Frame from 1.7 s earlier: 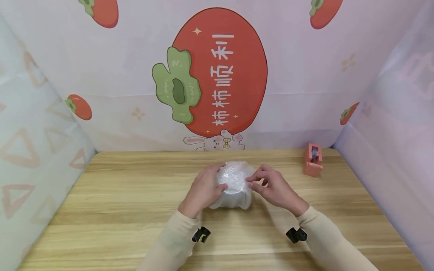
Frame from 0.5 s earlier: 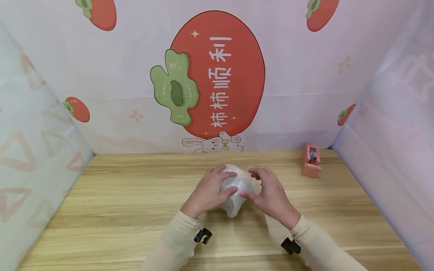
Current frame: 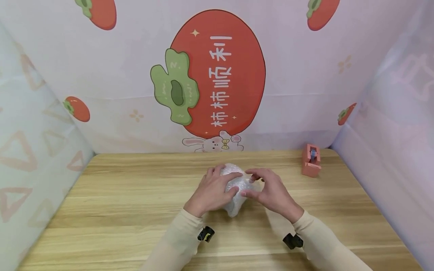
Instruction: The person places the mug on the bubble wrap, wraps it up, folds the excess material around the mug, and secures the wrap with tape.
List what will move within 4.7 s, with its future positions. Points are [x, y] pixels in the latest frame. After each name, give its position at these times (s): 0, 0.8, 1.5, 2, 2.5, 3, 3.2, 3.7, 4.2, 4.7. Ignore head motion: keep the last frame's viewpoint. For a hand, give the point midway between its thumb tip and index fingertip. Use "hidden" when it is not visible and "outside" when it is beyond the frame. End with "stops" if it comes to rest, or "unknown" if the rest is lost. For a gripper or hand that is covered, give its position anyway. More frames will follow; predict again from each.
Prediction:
right hand: [241, 184] [243, 185] [246, 181] [284, 167] [309, 168] [308, 166] [308, 164] [314, 160] [309, 165] [310, 168]

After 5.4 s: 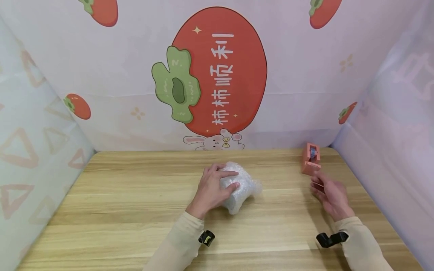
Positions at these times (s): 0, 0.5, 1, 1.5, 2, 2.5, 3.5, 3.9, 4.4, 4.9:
strip of clear tape: [315, 170] [314, 169] [313, 167] [312, 166] [311, 169] [296, 177] [281, 177] [273, 180] [254, 182] [240, 177]
right hand: [312, 174] [311, 174] [313, 171] [314, 173] [309, 176] [300, 181] [282, 180] [275, 180] [256, 181] [240, 178]

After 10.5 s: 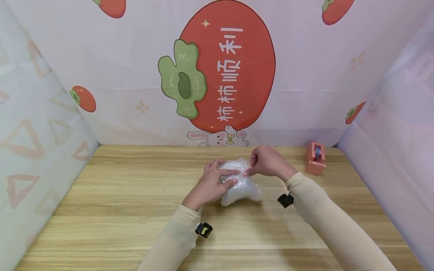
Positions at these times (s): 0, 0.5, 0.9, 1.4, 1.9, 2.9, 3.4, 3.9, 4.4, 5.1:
bubble-wrapped mug: [237, 181] [238, 181] [238, 181] [238, 181] [238, 181] [238, 182] [238, 182] [234, 180] [232, 179] [228, 169]
left hand: [235, 178] [235, 177] [235, 177] [235, 178] [235, 177] [235, 177] [230, 173] [230, 183] [227, 184] [217, 171]
right hand: [247, 173] [243, 173] [244, 172] [249, 169] [244, 169] [241, 171] [247, 168] [242, 181] [239, 185] [231, 174]

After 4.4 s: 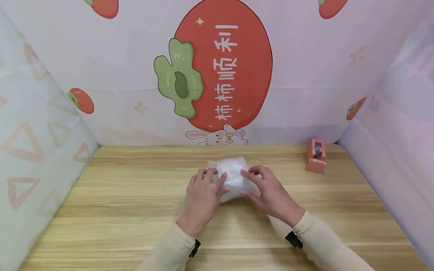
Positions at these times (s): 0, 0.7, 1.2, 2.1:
bubble-wrapped mug: [231, 178] [226, 168] [225, 160] [224, 153]
left hand: [225, 183] [215, 170] [214, 163] [214, 155]
right hand: [238, 185] [229, 173] [228, 165] [226, 157]

